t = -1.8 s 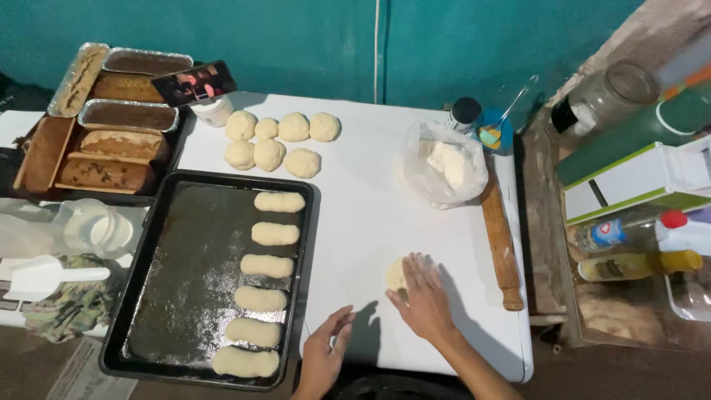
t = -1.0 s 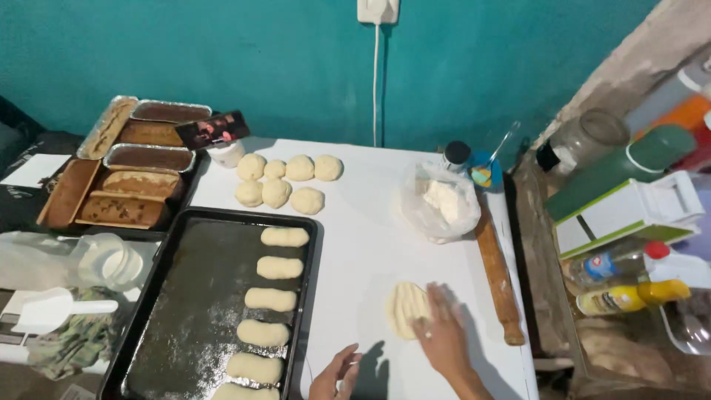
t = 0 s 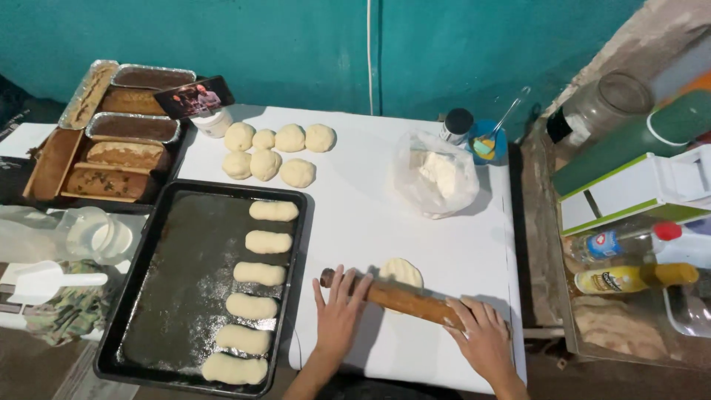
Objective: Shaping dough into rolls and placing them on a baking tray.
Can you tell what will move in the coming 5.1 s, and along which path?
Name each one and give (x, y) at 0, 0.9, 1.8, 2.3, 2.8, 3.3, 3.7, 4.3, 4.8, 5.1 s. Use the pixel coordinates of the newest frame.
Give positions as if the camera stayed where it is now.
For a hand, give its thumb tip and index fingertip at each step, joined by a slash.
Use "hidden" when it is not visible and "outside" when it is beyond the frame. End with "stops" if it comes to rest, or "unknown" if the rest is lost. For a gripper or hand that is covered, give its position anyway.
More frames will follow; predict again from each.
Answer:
pale dough piece: (401, 280) (401, 280) (401, 280) (401, 280) (401, 280) (401, 280) (396, 279) (396, 287) (395, 314) (410, 302)
wooden rolling pin: (409, 302) (403, 260) (397, 322) (480, 278) (489, 242) (484, 229) (487, 240) stops
left hand: (361, 302)/(366, 274) (361, 235)/(348, 204) (360, 331)/(360, 297) (356, 295)/(345, 266) (366, 288)/(364, 268) (363, 265)/(359, 249) (386, 257)/(383, 242) (390, 263)/(385, 257) (381, 312)/(381, 304) (388, 305)/(391, 296)
right hand: (447, 327)/(451, 299) (436, 241)/(438, 230) (431, 344)/(435, 312) (483, 337)/(509, 322) (488, 277)/(508, 270) (488, 245)/(509, 239) (423, 256)/(430, 240) (405, 266)/(403, 260) (412, 319)/(407, 314) (431, 302)/(422, 292)

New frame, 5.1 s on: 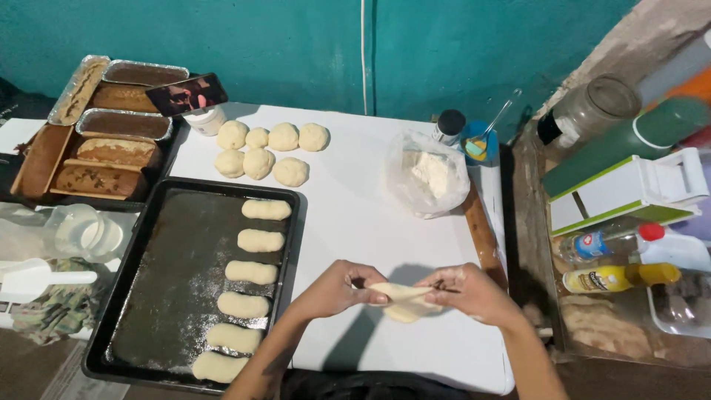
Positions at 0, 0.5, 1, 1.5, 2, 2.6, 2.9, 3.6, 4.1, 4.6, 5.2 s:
pale dough piece: (407, 300) (391, 262) (386, 288) (387, 285) (387, 285) (387, 278) (385, 277) (387, 272) (393, 269) (385, 261) (391, 274)
left hand: (385, 302)/(388, 294) (371, 286)/(378, 282) (367, 316)/(365, 308) (371, 341)/(388, 315) (368, 332)/(380, 303) (368, 314)/(380, 292) (377, 320)/(382, 288) (372, 314)/(383, 281) (382, 295)/(378, 260) (385, 290)/(384, 259) (373, 269)/(374, 260)
right hand: (427, 300)/(418, 291) (410, 292)/(405, 286) (401, 318)/(404, 311) (410, 327)/(401, 305) (396, 323)/(397, 307) (401, 301)/(399, 292) (392, 312)/(392, 289) (400, 299)/(408, 284) (410, 275)/(413, 259) (395, 288)/(402, 260) (395, 267)/(407, 263)

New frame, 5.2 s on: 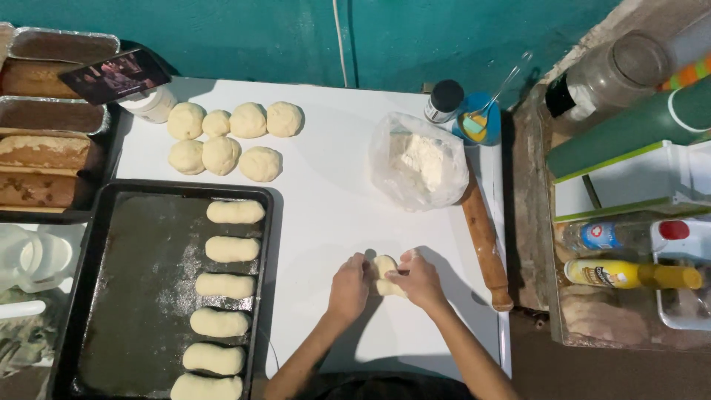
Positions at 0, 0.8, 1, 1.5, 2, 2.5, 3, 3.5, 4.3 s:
pale dough piece: (384, 276) (388, 277) (382, 270) (382, 268) (379, 268) (382, 265) (383, 248) (383, 266) (364, 274)
left hand: (365, 276)/(364, 265) (355, 283)/(368, 268) (360, 312)/(372, 278) (377, 310)/(383, 280) (361, 307)/(372, 272) (384, 304)/(381, 270) (381, 275)/(372, 238) (372, 272)/(370, 259) (361, 286)/(356, 262)
right hand: (388, 270)/(401, 263) (405, 267)/(398, 258) (408, 289)/(400, 275) (396, 304)/(394, 279) (404, 296)/(401, 277) (385, 302)/(392, 268) (384, 275)/(390, 240) (401, 264)/(399, 252) (362, 285)/(364, 270)

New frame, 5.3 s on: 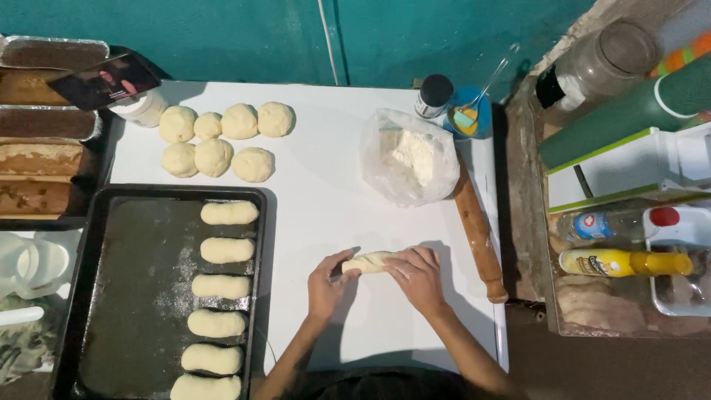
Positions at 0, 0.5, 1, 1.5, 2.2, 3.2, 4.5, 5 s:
pale dough piece: (371, 263) (386, 263) (382, 272) (381, 256) (385, 268) (383, 267) (381, 278) (373, 280)
left hand: (358, 271)/(350, 252) (357, 282)/(376, 254) (357, 266)/(355, 258) (385, 262)/(364, 229) (379, 283)/(375, 256) (389, 292)/(379, 255) (370, 276)/(375, 272) (356, 280)/(332, 255)
right hand: (386, 270)/(386, 261) (394, 274)/(402, 245) (404, 269)/(399, 259) (386, 267)/(392, 233) (384, 281)/(383, 258) (388, 285)/(391, 254) (398, 272)/(397, 270) (392, 281)/(401, 266)

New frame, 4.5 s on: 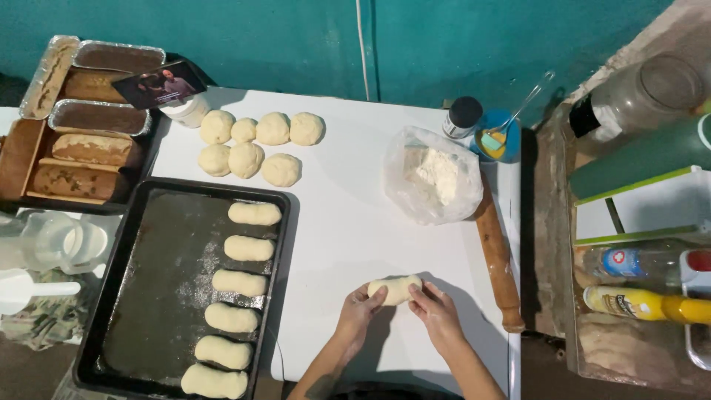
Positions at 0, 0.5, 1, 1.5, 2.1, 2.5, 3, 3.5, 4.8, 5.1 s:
pale dough piece: (394, 290) (387, 291) (388, 289) (375, 283) (382, 294) (385, 308) (365, 304) (215, 228) (190, 200) (191, 199)
left hand: (383, 287)/(388, 283) (369, 289)/(348, 262) (388, 301)/(375, 268) (369, 289)/(353, 257) (389, 304)/(366, 285) (391, 323)/(373, 285) (366, 318)/(366, 297) (200, 225)/(213, 219) (198, 215)/(185, 188) (196, 207)/(178, 181)
right hand: (412, 286)/(411, 284) (405, 294)/(416, 280) (393, 305)/(396, 277) (390, 301)/(386, 268) (392, 309)/(392, 285) (386, 323)/(388, 294) (366, 327)/(375, 303) (211, 234)/(222, 218) (206, 239)/(197, 203) (216, 196)/(214, 178)

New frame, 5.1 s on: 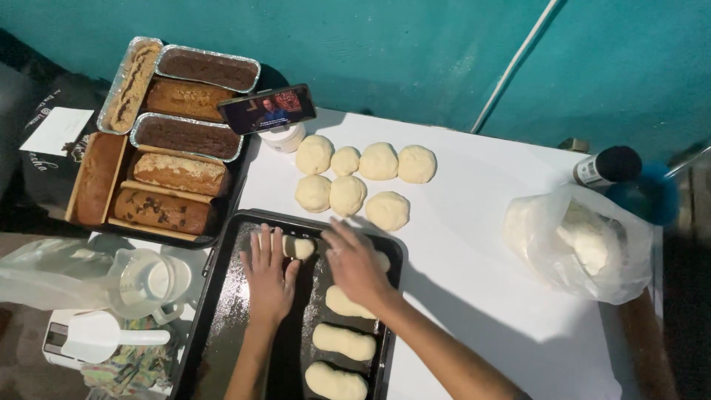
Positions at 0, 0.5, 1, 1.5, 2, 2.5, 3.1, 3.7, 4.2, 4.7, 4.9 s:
pale dough ball: (388, 211) (377, 211) (421, 299) (418, 382) outside outside (534, 387) (520, 388) (503, 358) (506, 369) (521, 394)
left hand: (298, 260)/(279, 230) (310, 298)/(298, 274) (416, 308)/(416, 288) (411, 379)/(420, 360) outside/(404, 397) outside outside/(518, 391) outside/(450, 392) outside outside outside
right hand: (329, 255)/(325, 232) (372, 221)/(380, 202) (450, 290)/(461, 248) (572, 253)/(561, 241) (593, 361)/(592, 342) outside/(602, 397) (663, 267)/(671, 252) outside/(531, 366) (491, 379)/(500, 347) outside/(505, 399) outside/(536, 380)

